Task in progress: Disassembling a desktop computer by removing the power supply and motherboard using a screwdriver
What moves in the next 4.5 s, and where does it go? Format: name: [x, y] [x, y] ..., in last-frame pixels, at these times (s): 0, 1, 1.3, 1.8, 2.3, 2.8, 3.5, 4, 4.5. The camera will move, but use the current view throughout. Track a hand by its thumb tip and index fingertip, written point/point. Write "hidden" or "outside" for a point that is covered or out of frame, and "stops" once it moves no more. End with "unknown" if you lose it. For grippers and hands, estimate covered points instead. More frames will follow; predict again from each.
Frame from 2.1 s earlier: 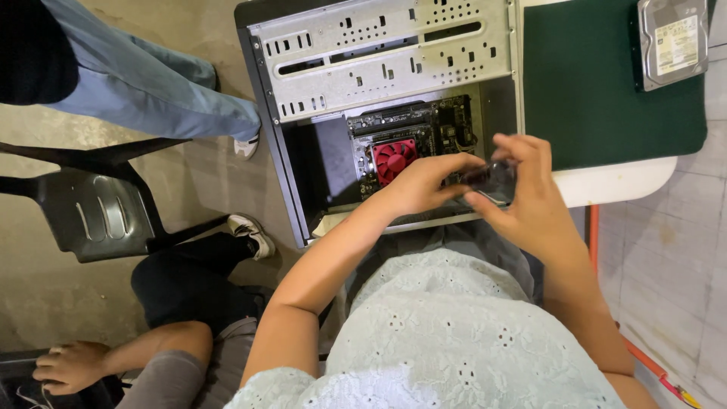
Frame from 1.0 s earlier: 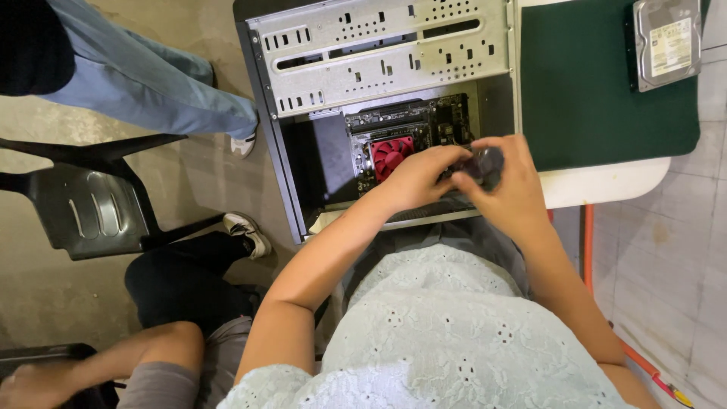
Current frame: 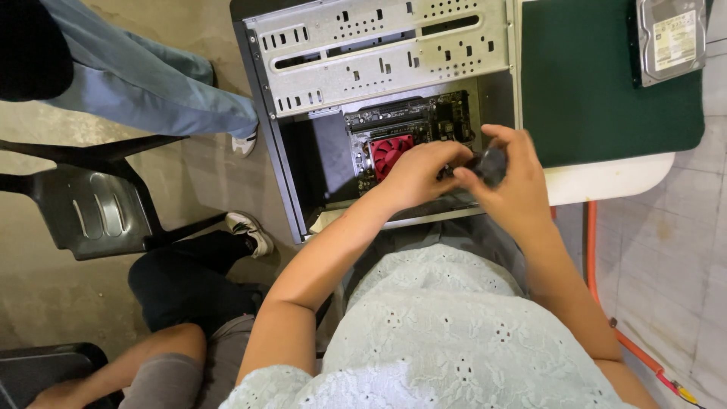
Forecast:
black-handled screwdriver: [486, 164] [482, 163] [474, 159] [484, 163] [601, 186] [660, 245] [677, 246] stops
left hand: [467, 181]/[473, 157] [467, 184]/[462, 161] [470, 187]/[472, 149] [476, 186]/[481, 147] [451, 174]/[452, 181] [457, 187]/[455, 186] [443, 179]/[443, 187] stops
right hand: [457, 173]/[488, 129] [460, 180]/[477, 129] [470, 173]/[473, 137] [468, 171]/[486, 134] [622, 186]/[667, 151] outside outside outside outside

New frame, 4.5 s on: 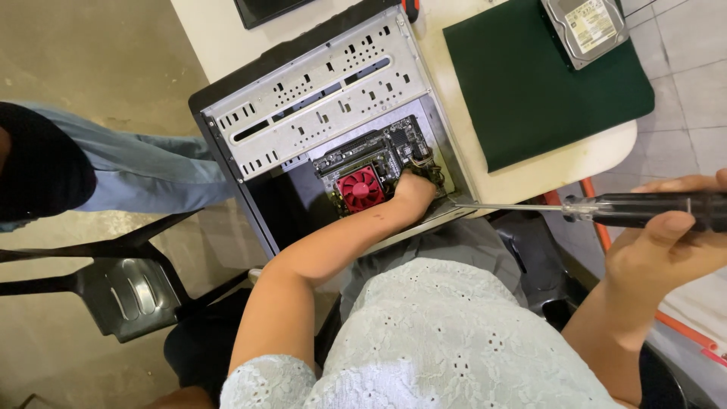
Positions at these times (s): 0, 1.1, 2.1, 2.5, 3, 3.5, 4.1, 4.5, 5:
black-handled screwdriver: [596, 209] [678, 190] [705, 174] [628, 164] [550, 196] [486, 152] [468, 153] [470, 163] [467, 185]
left hand: [420, 194]/[422, 200] outside outside [424, 175]/[427, 171] [465, 181]/[464, 170] [447, 186]/[454, 182] [447, 189]/[453, 184] [446, 191]/[451, 187] [437, 184]/[438, 186]
right hand: [679, 217]/[716, 172] outside outside [637, 176]/[671, 151] [547, 229]/[593, 198] [471, 159]/[493, 133] [452, 153]/[474, 136] [449, 166]/[472, 149] [471, 200]/[452, 181]

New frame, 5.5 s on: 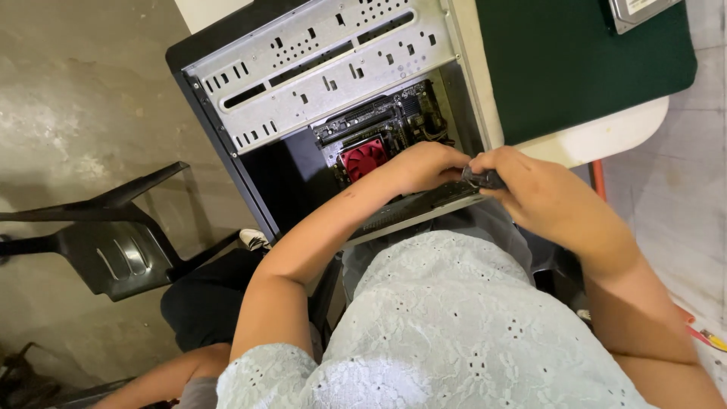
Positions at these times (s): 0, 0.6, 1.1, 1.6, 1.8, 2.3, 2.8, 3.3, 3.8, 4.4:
left hand: [463, 179]/[471, 177] [456, 179]/[460, 176] [468, 192]/[483, 174] [473, 200]/[476, 185] [470, 192]/[464, 186] [473, 192]/[484, 167] [485, 184]/[471, 157] [475, 190]/[489, 177] [487, 202]/[486, 157] [484, 200]/[491, 155]
right hand: [487, 196]/[481, 172] [476, 212]/[469, 188] [509, 217]/[470, 219] [487, 214]/[461, 220] [468, 213]/[455, 214] [471, 211]/[466, 163] [472, 191]/[491, 158] [507, 202]/[483, 201] [477, 202]/[474, 179] [481, 189]/[479, 154]

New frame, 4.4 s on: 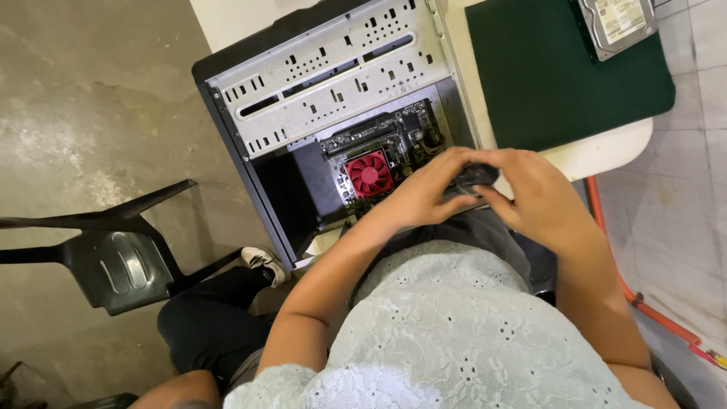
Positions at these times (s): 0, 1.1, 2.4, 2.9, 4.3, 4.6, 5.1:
black-handled screwdriver: [474, 176] [484, 161] [612, 202] [709, 184] [567, 107] [508, 70] [471, 92]
left hand: [480, 201]/[485, 160] [475, 187]/[474, 150] [432, 177]/[440, 156] outside outside [322, 103]/[329, 89] [317, 159]/[300, 153]
right hand: [476, 188]/[474, 154] [472, 172]/[497, 141] [721, 223]/outside outside [618, 125]/[607, 128] [538, 96]/[530, 110] [471, 103]/[484, 103]

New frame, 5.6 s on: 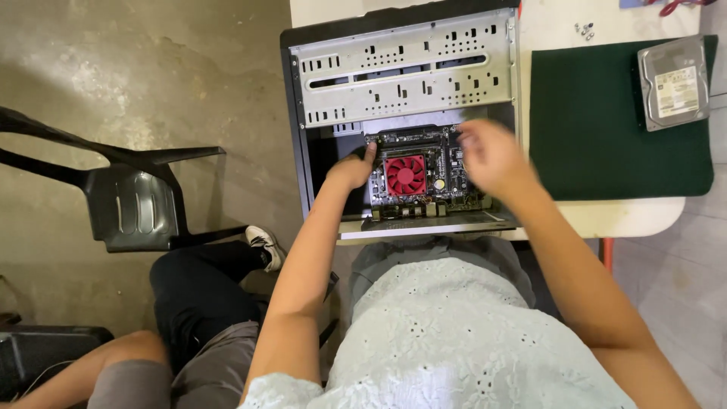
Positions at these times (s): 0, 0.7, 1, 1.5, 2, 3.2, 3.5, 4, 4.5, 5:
left hand: [376, 141]/[359, 164] [379, 146]/[365, 170] [381, 146]/[363, 168] [379, 158]/[369, 175] [348, 256]/[353, 250] [391, 226]/[373, 226] [386, 224]/[371, 226] [354, 206]/[358, 193] [356, 191]/[370, 193] [357, 190]/[364, 190]
right hand: [467, 145]/[459, 132] [449, 154]/[475, 141] [454, 148]/[472, 154] [450, 156]/[472, 155] [395, 196]/[386, 185] [378, 197]/[374, 201] [378, 198]/[372, 202] [444, 145]/[477, 141] [446, 147]/[473, 148] [453, 140]/[481, 145]

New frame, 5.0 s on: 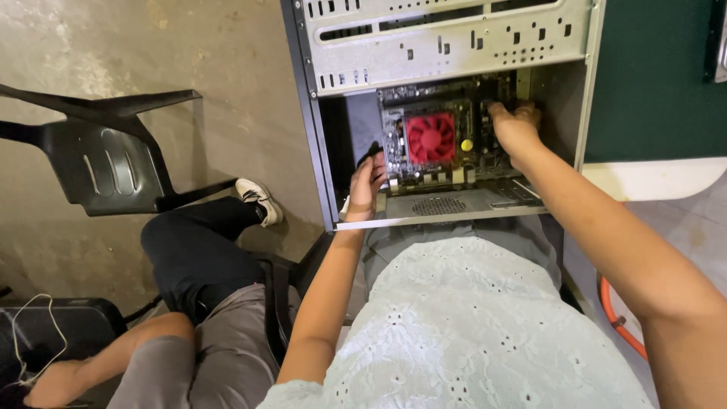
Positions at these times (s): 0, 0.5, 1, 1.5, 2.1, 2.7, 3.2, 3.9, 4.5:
motherboard with red fan: [445, 132] [445, 129] [444, 130] [437, 121] [438, 125] [448, 140] [448, 153] [419, 154] [416, 151]
left hand: [372, 157]/[379, 155] [373, 151]/[377, 148] [377, 256]/[377, 248] [379, 98]/[367, 112] [382, 98]/[372, 114] [396, 116]/[385, 139] [384, 116]/[368, 143] [355, 142]/[352, 156] [353, 148]/[341, 159]
right hand: [494, 101]/[523, 105] [504, 100]/[498, 119] [501, 89]/[511, 91] [486, 89]/[495, 100] [497, 88]/[502, 106] [516, 87]/[517, 104] [512, 98]/[515, 114] [471, 133]/[479, 114] [494, 111]/[484, 103]

